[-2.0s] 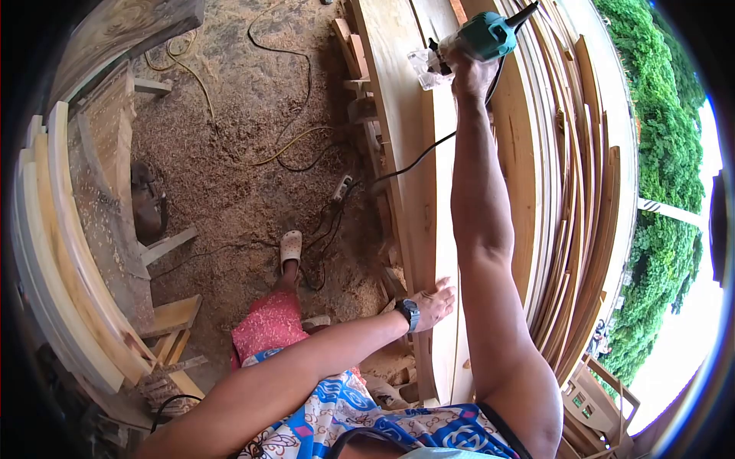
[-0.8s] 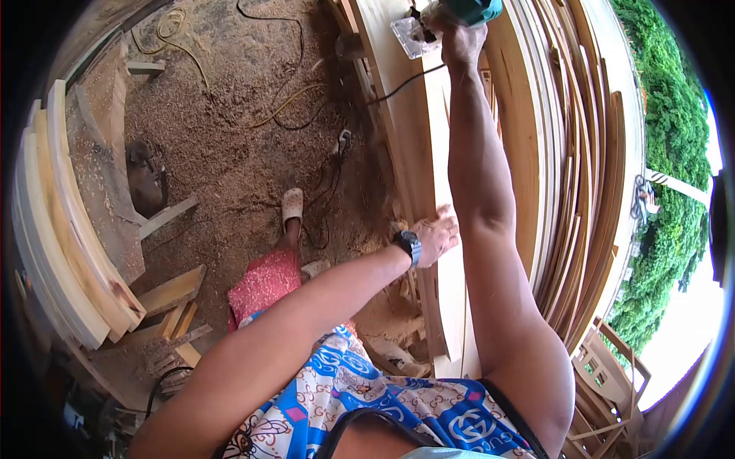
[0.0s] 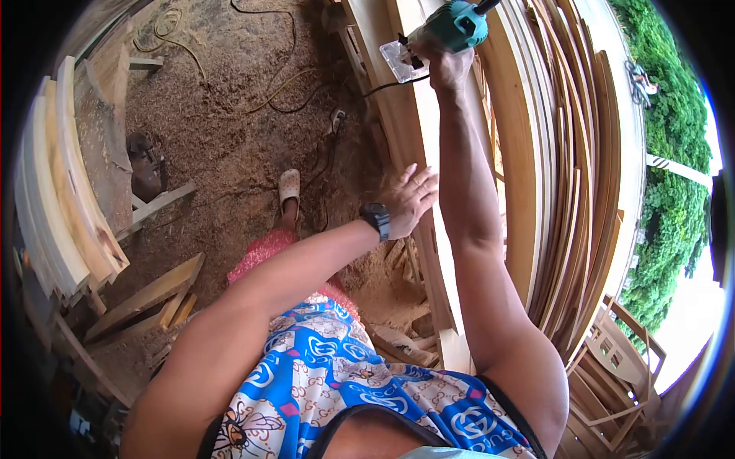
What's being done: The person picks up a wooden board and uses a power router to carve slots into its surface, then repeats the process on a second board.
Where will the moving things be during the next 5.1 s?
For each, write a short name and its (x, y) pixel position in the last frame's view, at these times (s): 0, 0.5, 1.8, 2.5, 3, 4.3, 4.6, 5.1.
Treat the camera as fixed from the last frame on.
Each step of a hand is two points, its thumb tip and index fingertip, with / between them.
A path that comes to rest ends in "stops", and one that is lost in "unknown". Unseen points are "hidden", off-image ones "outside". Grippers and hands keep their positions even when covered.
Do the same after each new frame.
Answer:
teal handheld power router: (443, 32) (454, 87) (461, 229) (461, 284) (465, 319) (480, 338) (474, 343) (483, 341)
curved slotted wooden board: (428, 143) (428, 143) (432, 163) (409, 167) (400, 170) (402, 178) (405, 185) (405, 190)
black power cord: (388, 86) (355, 125) (526, 203) (509, 272) (429, 310) (433, 326) stops
left hand: (421, 206)/(438, 184) (358, 123)/(358, 116) (445, 174)/(441, 122) (431, 152)/(428, 119) (419, 144)/(419, 114) (419, 153)/(419, 126) (425, 163)/(422, 135) (428, 173)/(425, 148)
right hand: (415, 44)/(425, 30) (420, 94)/(433, 80) (429, 236)/(450, 215) (438, 284)/(459, 272) (446, 314)/(466, 309) (468, 328)/(481, 328) (464, 332)/(477, 333) (476, 328)/(487, 333)

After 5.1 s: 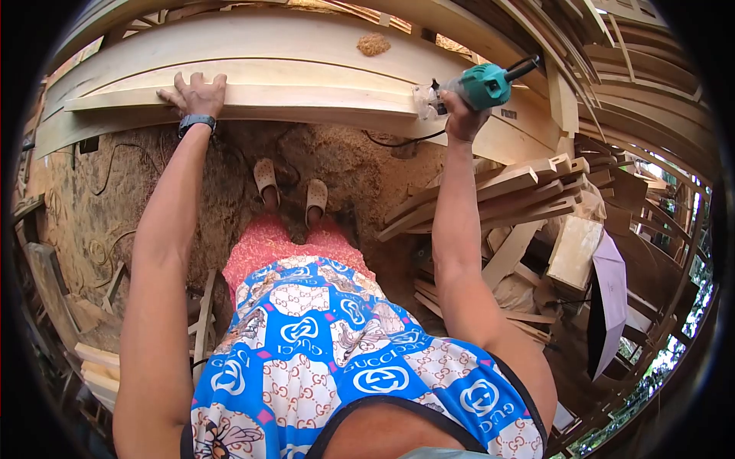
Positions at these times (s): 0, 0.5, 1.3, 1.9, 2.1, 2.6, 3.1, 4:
teal handheld power router: (474, 90) (506, 126) (513, 180) (510, 176) (510, 173) (503, 153) (500, 150) (498, 144)
curved slotted wooden board: (243, 98) (261, 92) (278, 83) (262, 68) (267, 66) (267, 61) stops
black power cord: (404, 142) (470, 152) (566, 178) (560, 167) (562, 169) (554, 148) (550, 143) (552, 137)
left hand: (220, 74)/(200, 71) (261, 100)/(234, 65) (286, 73)/(262, 72) (242, 85)/(249, 53) (243, 82)/(261, 48) (251, 71)/(260, 47) (255, 71)/(262, 46) (260, 68)/(262, 44)
right hand: (445, 88)/(464, 77) (481, 115)/(500, 111) (494, 167)/(516, 166) (492, 163)/(514, 163) (489, 159)/(510, 159) (483, 140)/(501, 143) (477, 136)/(504, 136) (473, 128)/(501, 126)

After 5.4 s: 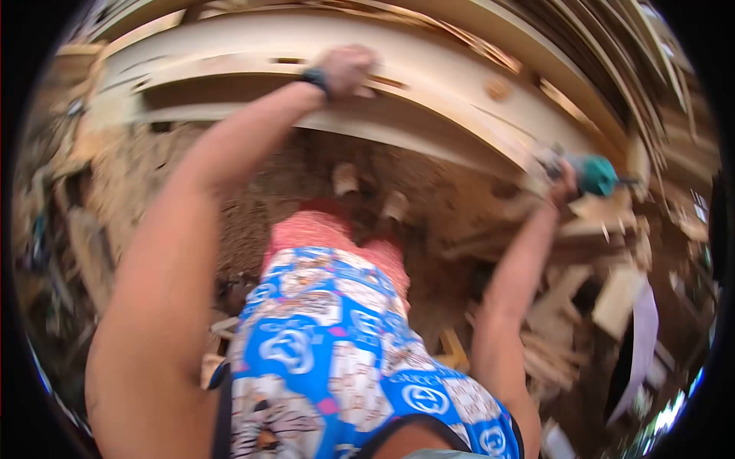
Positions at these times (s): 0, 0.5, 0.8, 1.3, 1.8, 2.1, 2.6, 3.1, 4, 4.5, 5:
teal handheld power router: (583, 173) (570, 159) (566, 153) (557, 143) (553, 135) (550, 132) (544, 127) (525, 109) (462, 60) (571, 87) (560, 105)
curved slotted wooden board: (362, 76) (340, 66) (339, 66) (337, 66) (338, 66) (338, 64) (326, 64) (303, 61) stops
black power cord: hidden hidden hidden hidden hidden hidden (550, 168) (546, 150) (524, 101) (581, 141) (571, 154)
left hand: (371, 85)/(370, 62) (353, 86)/(351, 58) (350, 86)/(348, 59) (350, 86)/(348, 58) (350, 85)/(349, 58) (347, 87)/(346, 58) (350, 96)/(327, 56) (270, 73)/(231, 48) (276, 81)/(234, 57) (494, 192)/(489, 179) (535, 203)/(514, 168)
right hand: (564, 157)/(579, 154) (553, 143)/(569, 139) (548, 139)/(565, 133) (536, 130)/(557, 121) (528, 124)/(550, 112) (525, 122)/(544, 109) (516, 121)/(541, 105) (493, 120)/(516, 86) (437, 83)/(444, 56) (529, 80)/(556, 63) (517, 105)/(540, 82)

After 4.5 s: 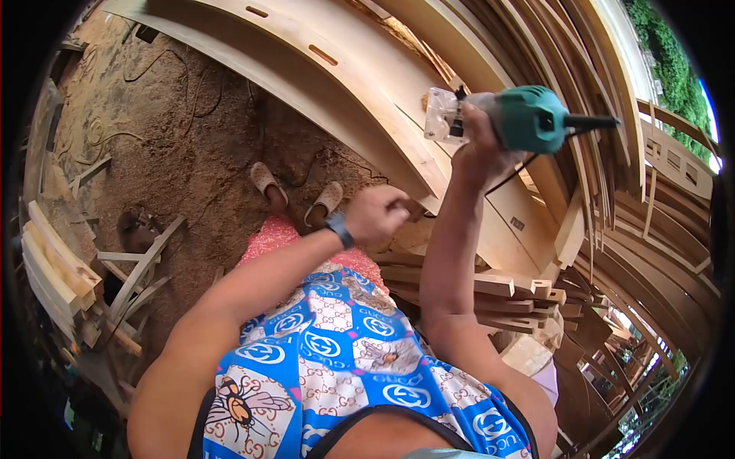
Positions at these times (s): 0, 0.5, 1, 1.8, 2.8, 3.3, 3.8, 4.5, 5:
teal handheld power router: (511, 119) (489, 126) (454, 92) (415, 61) (411, 22) outside outside outside outside
curved slotted wooden board: (293, 29) (293, 29) (293, 29) (293, 29) (346, 40) (360, 36) (364, 35) (374, 43) (372, 44)
black power cord: (508, 179) (494, 190) (483, 149) (379, 162) (392, 146) (388, 124) (389, 129) (390, 123) (374, 106)
left hand: (404, 206)/(404, 192) (445, 233)/(436, 195) (389, 238)/(376, 238) (240, 33)/(207, 12) (267, 11)/outside (287, 10)/outside (300, 11)/outside (291, 8)/outside unknown
right hand: (469, 99)/(505, 94) (442, 111)/(476, 100) (412, 92)/(440, 73) (380, 71)/(401, 54) (380, 31)/(390, 18) (367, 13)/(373, 0) (373, 11)/outside (379, 5)/outside outside

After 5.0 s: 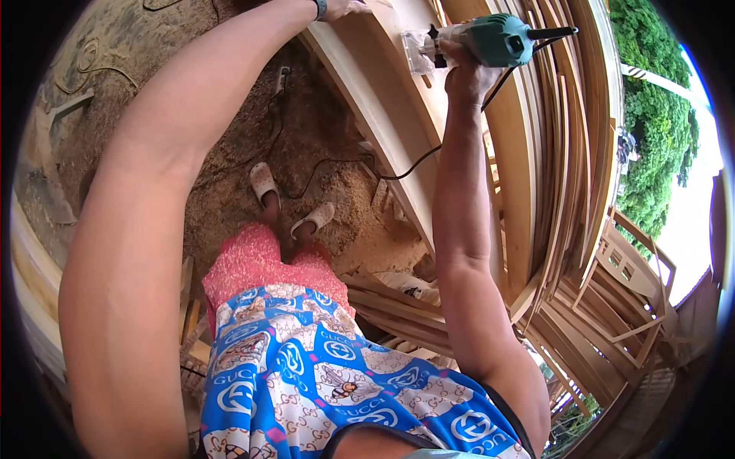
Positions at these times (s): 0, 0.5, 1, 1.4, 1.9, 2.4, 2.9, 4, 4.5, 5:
teal handheld power router: (485, 41) (485, 45) (475, 19) outside outside outside outside outside outside outside
curved slotted wooden board: (439, 104) (439, 106) (436, 95) (425, 91) (386, 45) (397, 67) (388, 67) (407, 83) (402, 86) (401, 87)
black power cord: (413, 166) (413, 166) (410, 144) (399, 125) (375, 91) (383, 54) (370, 34) (373, 27) (362, 21) (363, 21)
right hand: (445, 44)/(468, 25) (447, 43)/(468, 25) (437, 18)/(457, 1) outside outside outside outside outside outside outside

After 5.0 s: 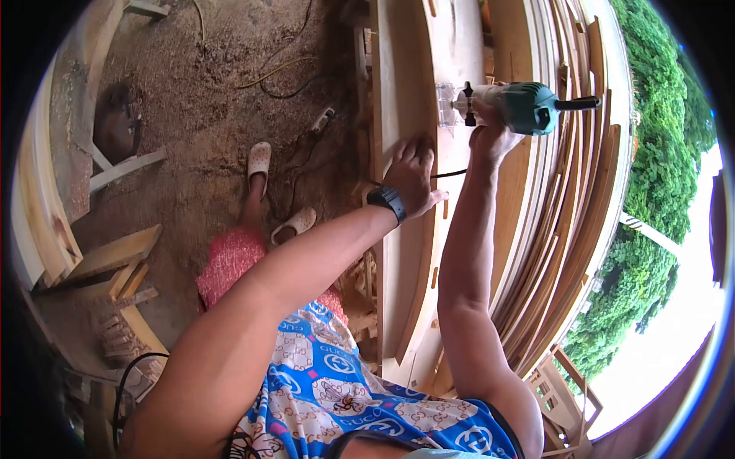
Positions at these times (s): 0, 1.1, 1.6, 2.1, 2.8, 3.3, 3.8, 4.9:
teal handheld power router: (512, 107) (510, 32) (503, 12) (503, 6) outside outside outside outside
curved slotted wooden board: (442, 229) (441, 187) (441, 185) (444, 180) (443, 165) (442, 162) (442, 153) (447, 148)
black power cord: (449, 174) (430, 132) (422, 114) (421, 108) (422, 83) (417, 57) (416, 52) (412, 45)
left hand: (446, 190)/(427, 136) (440, 194)/(455, 167) (441, 195)/(442, 170) (439, 194)/(439, 180) (441, 168)/(439, 111) (443, 170)/(440, 112) (445, 129)/(425, 70) (441, 126)/(424, 69)
right hand: (477, 102)/(502, 88) (479, 26)/(494, 19) (471, 10)/(490, 0) (471, 3)/outside outside outside outside outside

